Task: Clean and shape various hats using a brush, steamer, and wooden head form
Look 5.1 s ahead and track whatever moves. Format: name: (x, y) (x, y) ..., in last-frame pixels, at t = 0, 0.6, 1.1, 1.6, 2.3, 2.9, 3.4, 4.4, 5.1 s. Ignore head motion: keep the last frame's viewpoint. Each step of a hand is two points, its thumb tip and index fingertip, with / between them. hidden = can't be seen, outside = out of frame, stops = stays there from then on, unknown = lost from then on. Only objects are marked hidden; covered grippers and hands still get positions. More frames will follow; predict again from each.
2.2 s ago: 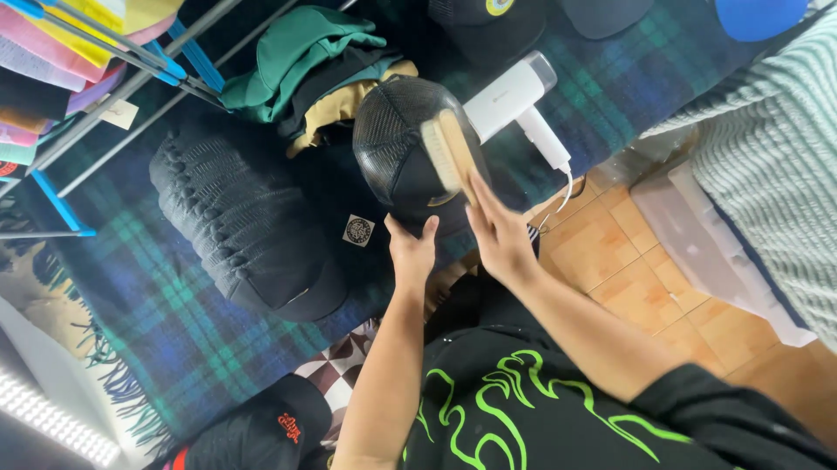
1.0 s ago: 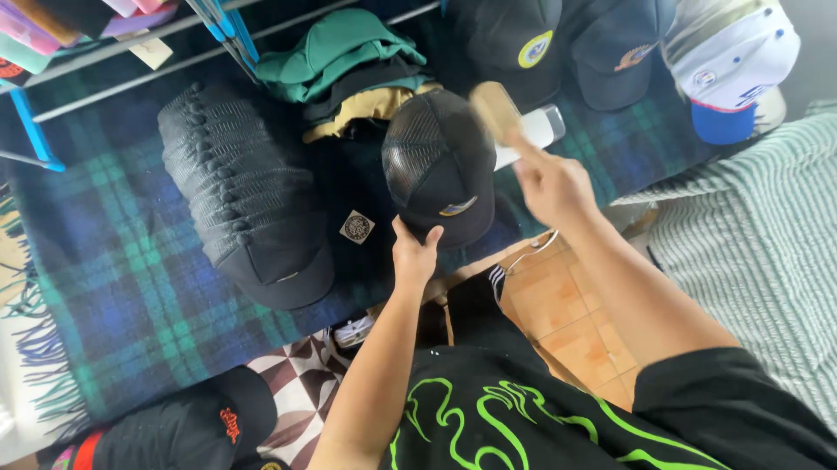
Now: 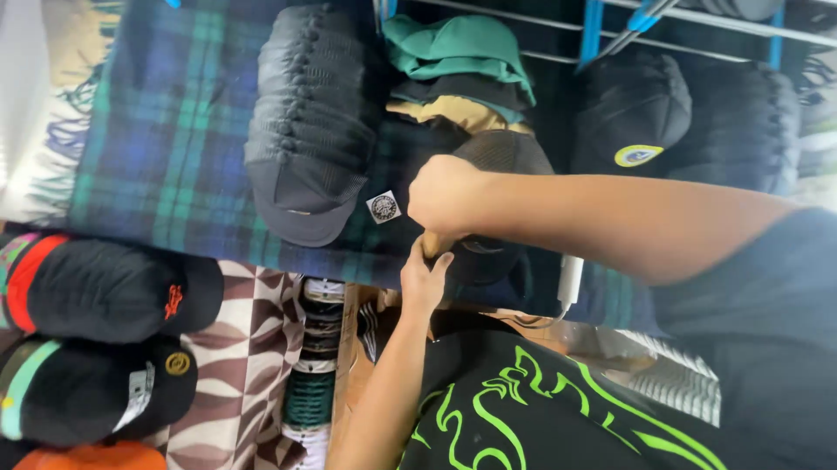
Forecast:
wooden bristle brush: (435, 243) (621, 121) (714, 228) (610, 277) (471, 369) (420, 348) (479, 289) (547, 303) (609, 346)
black mesh trucker cap with eagle emblem: (504, 163) (481, 204) (465, 204) (481, 197) (485, 197) (486, 201) (488, 198) (484, 194) (484, 203)
left hand: (451, 253)/(425, 236) (446, 251)/(423, 240) (437, 256)/(422, 247) (463, 245)/(426, 203) (436, 235)/(428, 231) (439, 238)/(425, 221) (410, 220)/(435, 225) (444, 240)/(443, 242) (440, 236)/(440, 236)
right hand: (438, 225)/(439, 225) (576, 142)/(563, 139) (607, 283)/(605, 259) (522, 321)/(533, 292) (450, 397)/(449, 375) (412, 365)/(408, 346) (471, 289)/(462, 279) (496, 299)/(517, 280) (562, 357)/(583, 342)

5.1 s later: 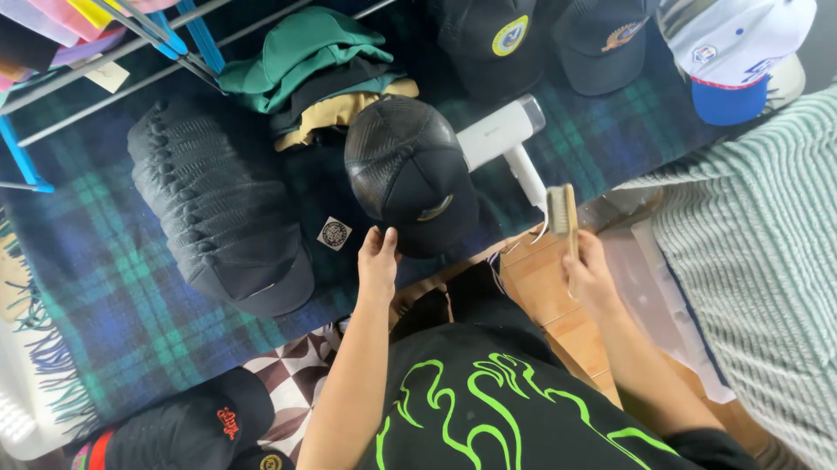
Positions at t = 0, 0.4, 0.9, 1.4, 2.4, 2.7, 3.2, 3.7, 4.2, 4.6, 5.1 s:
wooden bristle brush: (569, 232) (588, 139) (591, 149) stops
white handheld steamer: (506, 138) (506, 138) (498, 131) (504, 88) (482, 56) (501, 63) (505, 71) (468, 61) (386, 87) (298, 94) (272, 125)
black mesh trucker cap with eagle emblem: (411, 174) (408, 175) (410, 173) (429, 140) (433, 139) (432, 141) (425, 149) (419, 167) (423, 169) (414, 165) (405, 165)
left hand: (395, 227)/(396, 226) (391, 231)/(392, 230) (392, 229)/(390, 224) (379, 157)/(355, 145) (391, 143)/(372, 122) (393, 144)/(374, 121) (392, 148)/(372, 125) (384, 168)/(352, 148) (392, 165)/(343, 160) (394, 169)/(345, 165) (390, 169)/(347, 181)
right hand: (563, 255)/(572, 231) (591, 165)/(597, 142) (513, 179)/(514, 156) (534, 136)/(525, 103) (520, 97)/(509, 64) (547, 108)/(534, 66) (559, 115)/(543, 71) (531, 96)/(508, 51) (458, 92)/(403, 61) (350, 85)/(302, 57) (308, 111)/(272, 104)

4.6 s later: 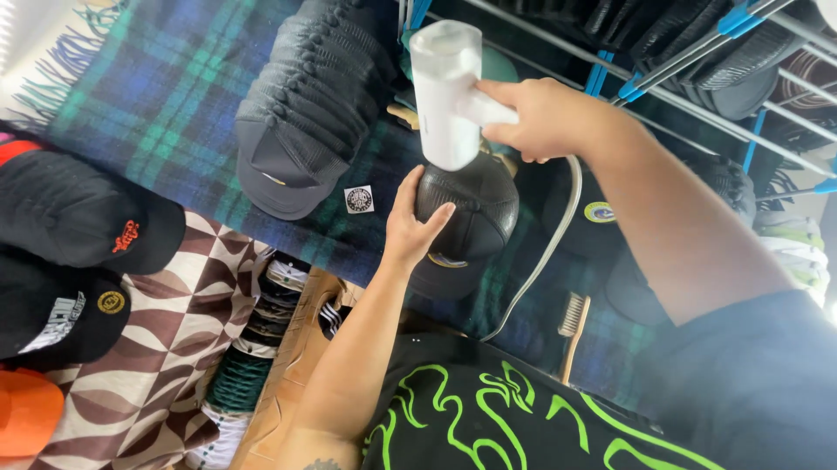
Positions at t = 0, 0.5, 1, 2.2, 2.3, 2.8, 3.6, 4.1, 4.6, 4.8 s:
white handheld steamer: (451, 98) (412, 96) (458, 86) (578, 226) (577, 214) (510, 149) (436, 110) (392, 115) (364, 145) (369, 141)
black mesh trucker cap with eagle emblem: (466, 219) (460, 213) (455, 214) (475, 222) (483, 222) (539, 207) (452, 219) (443, 217) stops
left hand: (448, 207)/(420, 169) (447, 204)/(409, 179) (444, 205)/(407, 183) (443, 205)/(411, 175) (462, 227)/(429, 184) (519, 204)/(465, 156) (431, 169)/(400, 113) (375, 155)/(374, 144) (349, 183)/(345, 180) (359, 180)/(354, 177)
right hand: (492, 130)/(480, 82) (449, 114)/(429, 85) (499, 98)/(481, 90) (569, 287)/(595, 252) (565, 279)/(592, 240) (487, 254)/(519, 180) (482, 190)/(479, 173) (462, 186)/(480, 163) stops

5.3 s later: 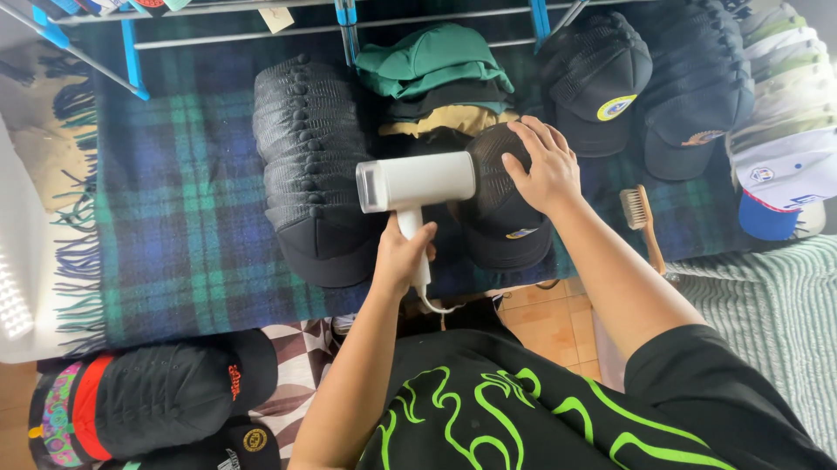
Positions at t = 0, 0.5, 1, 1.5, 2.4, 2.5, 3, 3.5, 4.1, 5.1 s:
white handheld steamer: (413, 187) (419, 208) (431, 182) (474, 162) (461, 108) (448, 147) (416, 208) (429, 233) (487, 282) (561, 268)
black mesh trucker cap with eagle emblem: (505, 198) (507, 200) (506, 204) (518, 205) (512, 200) (517, 199) (515, 204) (511, 207) (530, 217) (515, 224)
left hand: (436, 223)/(420, 219) (442, 245)/(427, 239) (454, 226)/(428, 215) (474, 218)/(448, 188) (455, 171)/(432, 136) (442, 200)/(418, 166) (430, 254)/(417, 237) (463, 259)/(447, 256) (528, 285)/(513, 287) (601, 274)/(583, 272)
right hand: (507, 158)/(512, 125) (509, 159)/(512, 126) (517, 154)/(514, 127) (557, 150)/(541, 129) (539, 151)/(537, 128) (533, 146)/(529, 126) (504, 173)/(489, 140) (502, 170)/(483, 145) (513, 203)/(489, 200) (511, 200)/(489, 195)

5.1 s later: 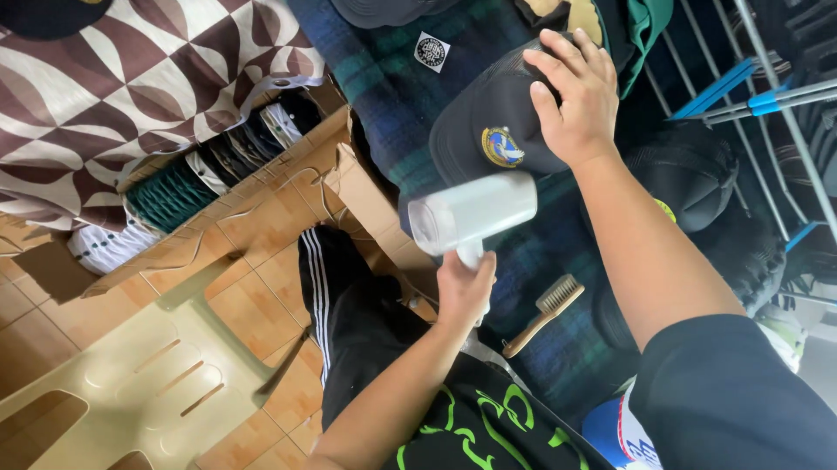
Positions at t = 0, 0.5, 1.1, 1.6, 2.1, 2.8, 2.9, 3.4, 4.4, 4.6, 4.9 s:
white handheld steamer: (472, 217) (478, 217) (499, 229) (531, 226) (451, 190) (416, 82) (416, 80) (421, 93) (546, 237) (555, 230) (546, 234)
black mesh trucker cap with eagle emblem: (504, 120) (511, 115) (504, 120) (502, 127) (508, 127) (506, 126) (505, 126) (511, 127) (512, 125) (518, 126) (527, 119)
left hand: (490, 255)/(478, 248) (465, 242)/(446, 219) (470, 230)/(488, 216) (501, 221)/(517, 199) (435, 196)/(429, 174) (437, 126)/(431, 124) (436, 115)/(431, 114) (434, 146)/(428, 141) (503, 244)/(532, 214) (511, 236)/(543, 206) (514, 249)/(546, 212)
right hand: (535, 82)/(528, 56) (542, 78)/(533, 54) (531, 88)/(528, 53) (531, 87)/(531, 53) (527, 85)/(541, 73) (525, 83)/(526, 55) (526, 83)/(525, 55) (525, 83)/(529, 52) (528, 86)/(530, 54) (528, 87)/(532, 51) (534, 81)/(536, 51)

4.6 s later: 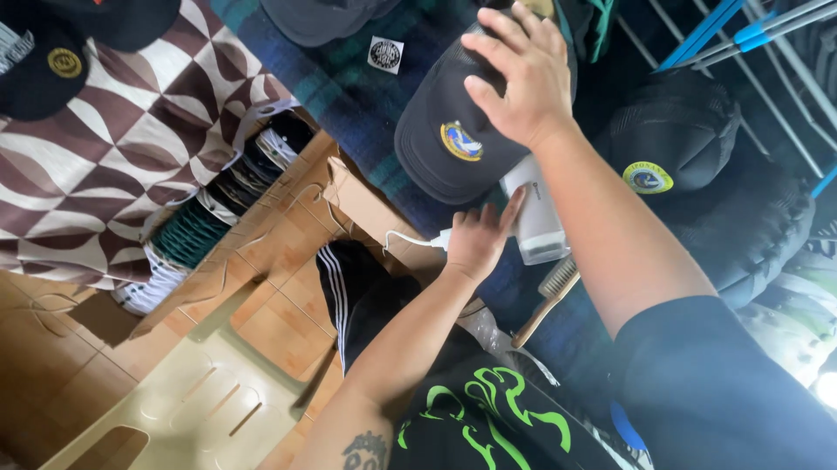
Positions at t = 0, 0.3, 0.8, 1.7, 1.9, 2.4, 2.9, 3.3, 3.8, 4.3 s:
white handheld steamer: (534, 215) (527, 220) (576, 204) stops
black mesh trucker cap with eagle emblem: (468, 120) (475, 111) (485, 93) (483, 121) (519, 106) (582, 19) (520, 71) (505, 56) (592, 49) (563, 10)
left hand: (499, 225)/(521, 191) (506, 237)/(529, 196) (464, 201)/(474, 185) (417, 104)/(432, 96) (435, 82)/(458, 70) outside outside/(489, 25) outside outside outside
right hand: (469, 79)/(466, 42) (472, 73)/(470, 41) (499, 52)/(493, 38) (472, 203)/(488, 196) (508, 205)/(533, 189) (602, 142)/(648, 128) (594, 121)/(634, 105) (589, 164)/(638, 124) (577, 158)/(579, 139) (600, 103)/(587, 97)

